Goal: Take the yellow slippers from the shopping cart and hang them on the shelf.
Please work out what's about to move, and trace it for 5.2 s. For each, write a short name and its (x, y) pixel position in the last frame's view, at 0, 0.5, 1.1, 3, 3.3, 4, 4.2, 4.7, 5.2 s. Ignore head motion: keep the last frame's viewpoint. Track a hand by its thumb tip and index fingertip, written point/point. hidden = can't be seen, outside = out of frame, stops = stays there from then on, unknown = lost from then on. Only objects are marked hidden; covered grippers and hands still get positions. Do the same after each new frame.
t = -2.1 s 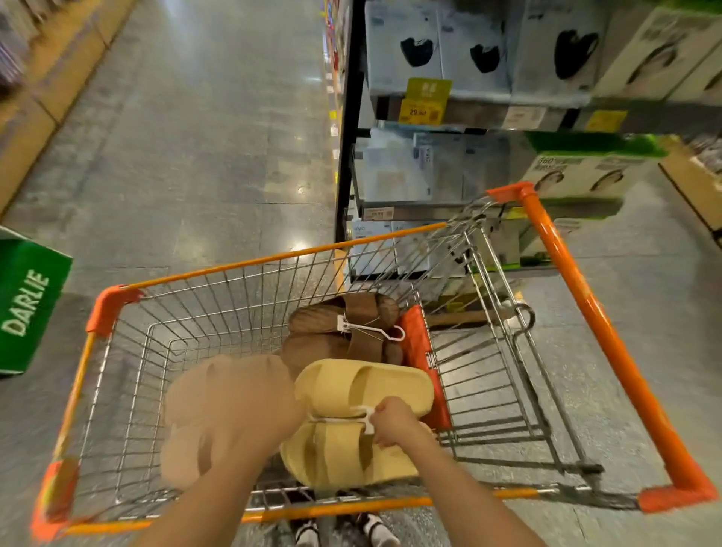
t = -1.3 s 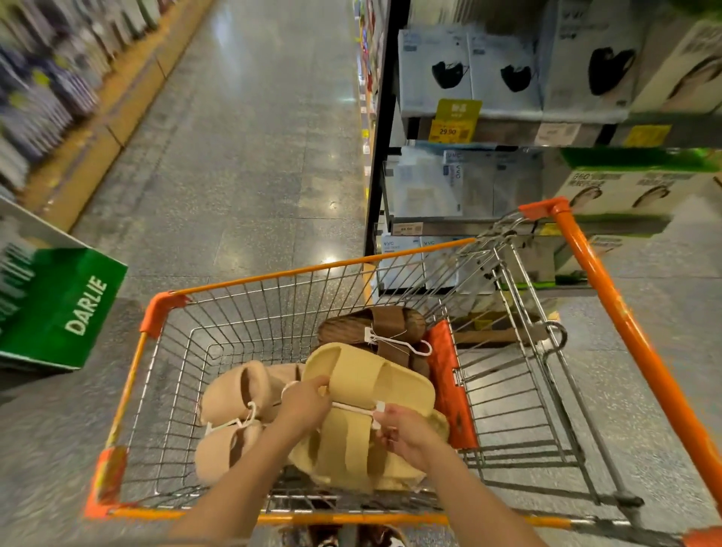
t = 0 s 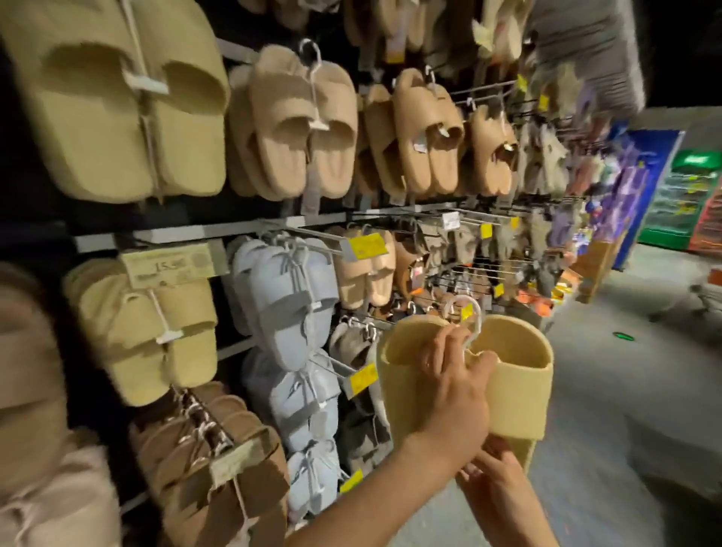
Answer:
yellow slippers pair: (465, 392) (280, 357) (220, 314) (169, 321) (153, 341) stops
left hand: (473, 379)/(494, 367) (299, 361)/(306, 329) (215, 309)/(224, 265) unknown
right hand: (442, 453)/(447, 433) (288, 407)/(289, 389) (231, 341)/(240, 333) (185, 356)/(195, 355) (236, 336)/(253, 348) outside unknown

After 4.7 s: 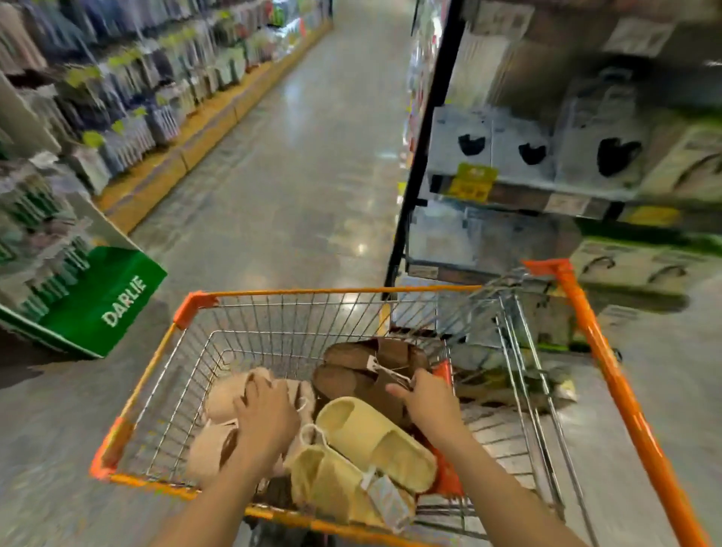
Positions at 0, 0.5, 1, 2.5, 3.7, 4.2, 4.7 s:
left hand: (292, 402)/(282, 387) (308, 422)/(302, 411) (312, 428)/(313, 433) unknown
right hand: (387, 382)/(411, 389) (370, 414)/(391, 428) (369, 486)/(369, 482) unknown

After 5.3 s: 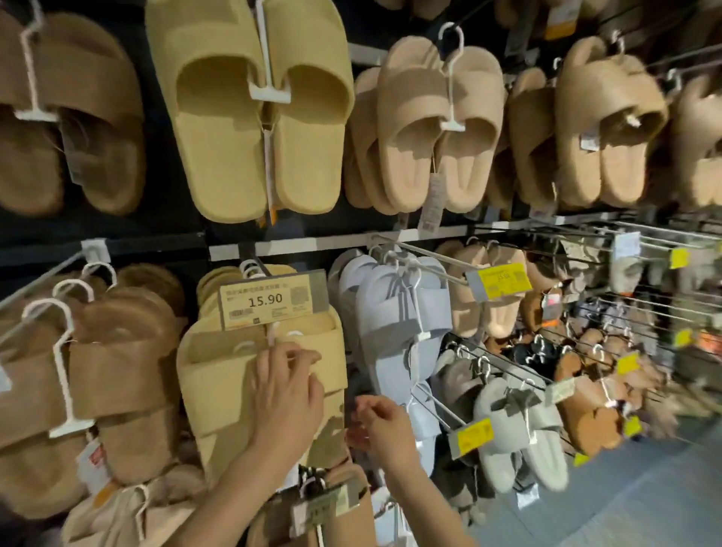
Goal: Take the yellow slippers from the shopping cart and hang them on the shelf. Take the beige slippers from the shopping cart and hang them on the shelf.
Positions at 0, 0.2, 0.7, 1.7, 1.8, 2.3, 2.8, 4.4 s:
left hand: (309, 380)/(313, 370) (408, 403)/(413, 394) unknown
right hand: (362, 410)/(350, 409) (474, 432)/(470, 425) unknown

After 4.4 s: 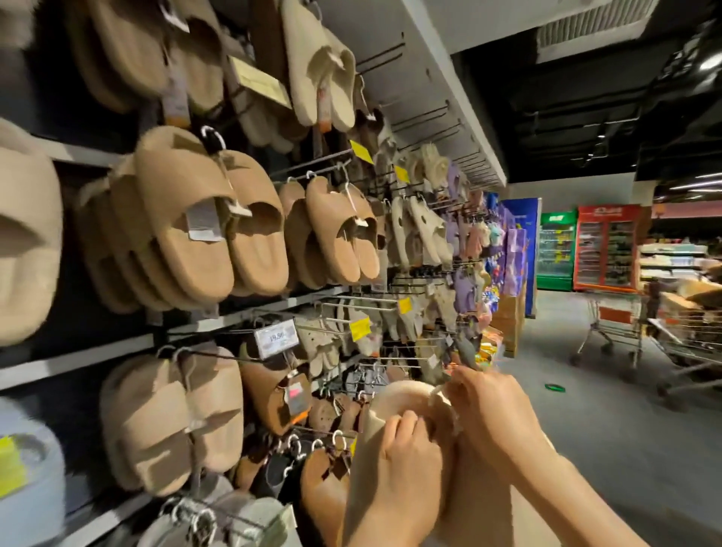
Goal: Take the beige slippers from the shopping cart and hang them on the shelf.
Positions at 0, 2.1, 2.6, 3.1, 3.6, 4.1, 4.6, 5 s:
beige slippers pair: (434, 474) hidden (253, 376) (285, 374) stops

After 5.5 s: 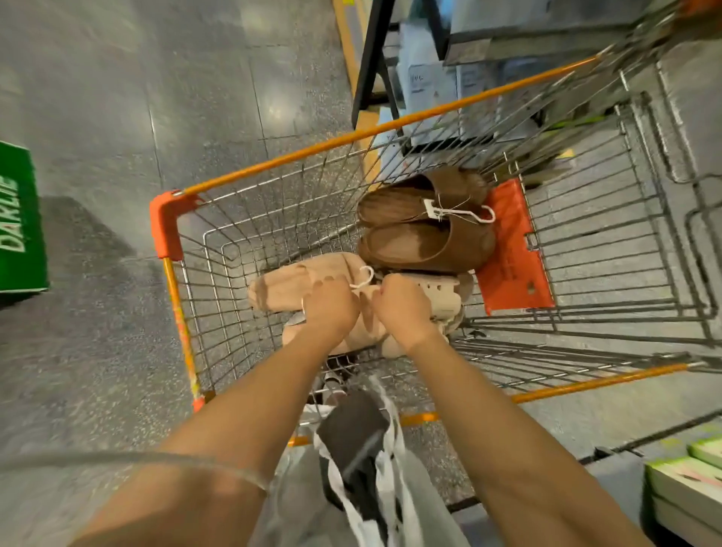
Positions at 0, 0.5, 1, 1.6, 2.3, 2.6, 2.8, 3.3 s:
beige slippers pair: (319, 302) (322, 301) (319, 297) (324, 311) (399, 316) hidden hidden hidden
left hand: (351, 289)/(341, 287) (351, 293)/(339, 263) (357, 308)/(346, 284) (348, 313)/(348, 275) (592, 319)/(605, 262) unknown
right hand: (383, 287)/(383, 296) (361, 267)/(371, 274) (362, 273)/(378, 277) (355, 283)/(361, 259) outside unknown

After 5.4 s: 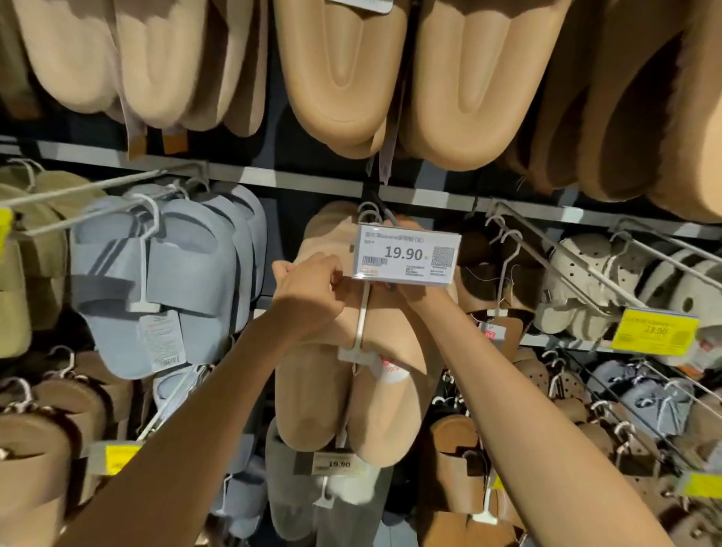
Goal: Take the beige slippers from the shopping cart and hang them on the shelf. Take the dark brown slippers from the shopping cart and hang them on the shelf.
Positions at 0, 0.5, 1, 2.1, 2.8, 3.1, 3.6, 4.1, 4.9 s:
beige slippers pair: (355, 355) (363, 368) (405, 392) hidden hidden hidden hidden hidden hidden
left hand: (331, 284)/(342, 262) (345, 297)/(345, 288) (213, 451)/(184, 442) unknown

